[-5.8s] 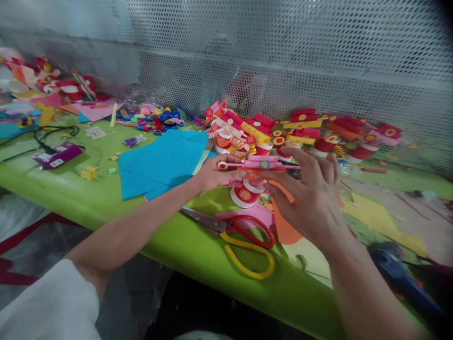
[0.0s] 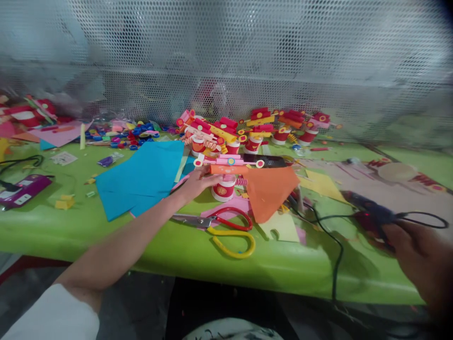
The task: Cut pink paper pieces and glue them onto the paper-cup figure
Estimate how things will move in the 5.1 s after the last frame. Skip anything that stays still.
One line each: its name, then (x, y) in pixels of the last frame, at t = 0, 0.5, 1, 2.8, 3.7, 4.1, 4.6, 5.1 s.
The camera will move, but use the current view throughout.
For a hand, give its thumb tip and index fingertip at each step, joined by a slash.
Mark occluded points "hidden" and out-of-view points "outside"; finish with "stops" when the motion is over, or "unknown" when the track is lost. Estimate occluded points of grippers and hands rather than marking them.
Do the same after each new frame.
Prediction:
dark blue hot glue gun: (375, 215) (364, 208) (280, 207) (256, 199) (261, 196) stops
right hand: (377, 220)/(379, 230) (360, 225)/(323, 213) (266, 219)/(268, 209) (251, 209)/(253, 203) (251, 207)/(259, 209) stops

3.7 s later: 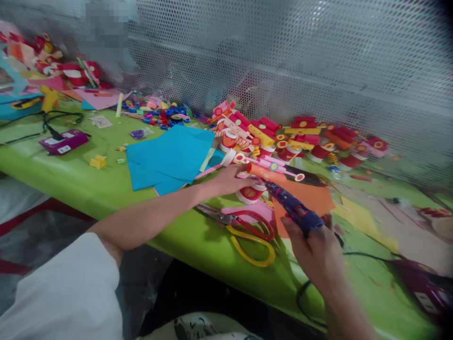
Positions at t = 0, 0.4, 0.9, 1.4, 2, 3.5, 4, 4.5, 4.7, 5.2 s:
dark blue hot glue gun: (296, 210) (296, 209) (296, 209) (297, 208) (297, 209) (297, 209) (346, 227) (403, 248) (404, 268) (372, 251)
left hand: (262, 183)/(256, 173) (262, 182)/(256, 171) (260, 183)/(255, 172) (262, 183)/(254, 172) (262, 183)/(256, 173) (261, 182)/(256, 173) (261, 182)/(256, 173) (264, 183)/(262, 174) stops

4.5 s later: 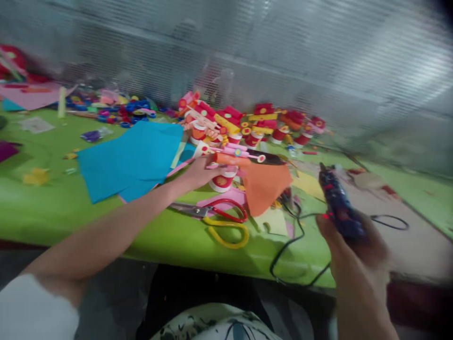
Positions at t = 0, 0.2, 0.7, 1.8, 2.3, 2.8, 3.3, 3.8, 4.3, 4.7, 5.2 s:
dark blue hot glue gun: (340, 205) (343, 220) (323, 211) (314, 207) stops
right hand: (320, 216)/(332, 208) (328, 225)/(341, 215) (321, 219)/(324, 207) (248, 168)/(236, 162) (245, 171)/(234, 164) (246, 169)/(234, 162) (241, 163)/(251, 135) (241, 166)/(246, 140) (239, 164)/(246, 142) stops

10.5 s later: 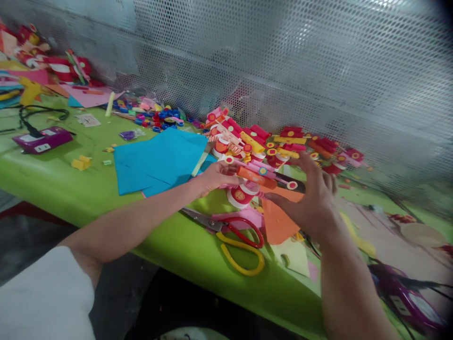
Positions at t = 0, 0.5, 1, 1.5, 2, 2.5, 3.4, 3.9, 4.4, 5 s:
left hand: (247, 183)/(241, 171) (246, 182)/(242, 170) (250, 174)/(244, 172) (253, 173)/(241, 176) (250, 179)/(238, 179) (249, 179)/(234, 178) (250, 183)/(245, 176) (251, 183)/(245, 175) stops
right hand: (266, 188)/(297, 152) (284, 195)/(321, 150) (292, 197)/(298, 175) (272, 191)/(263, 177) (271, 192)/(257, 183) (267, 192)/(256, 183) (268, 191)/(257, 183) (267, 192)/(256, 184) (280, 190)/(271, 179) (285, 189)/(279, 179)

